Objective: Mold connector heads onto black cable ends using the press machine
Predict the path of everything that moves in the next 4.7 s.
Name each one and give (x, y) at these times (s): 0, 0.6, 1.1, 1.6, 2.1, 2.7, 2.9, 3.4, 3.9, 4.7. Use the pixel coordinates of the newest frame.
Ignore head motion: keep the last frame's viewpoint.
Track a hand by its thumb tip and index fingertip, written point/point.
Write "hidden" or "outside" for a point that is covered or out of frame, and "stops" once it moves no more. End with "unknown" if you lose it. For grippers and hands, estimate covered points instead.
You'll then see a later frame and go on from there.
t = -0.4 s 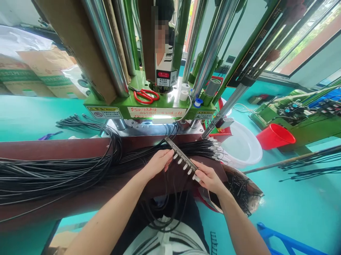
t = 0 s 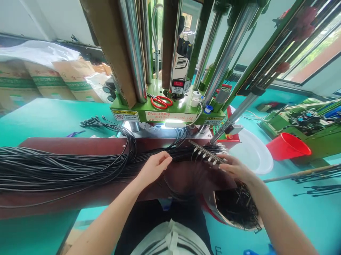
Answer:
metal connector fixture bar with black cables: (207, 154) (182, 144) stops
left hand: (172, 158)/(170, 163) (156, 153)/(154, 158) (161, 142)/(160, 144) (161, 144)/(159, 147) stops
right hand: (218, 164)/(214, 157) (194, 143)/(187, 141) (195, 138)/(192, 139) stops

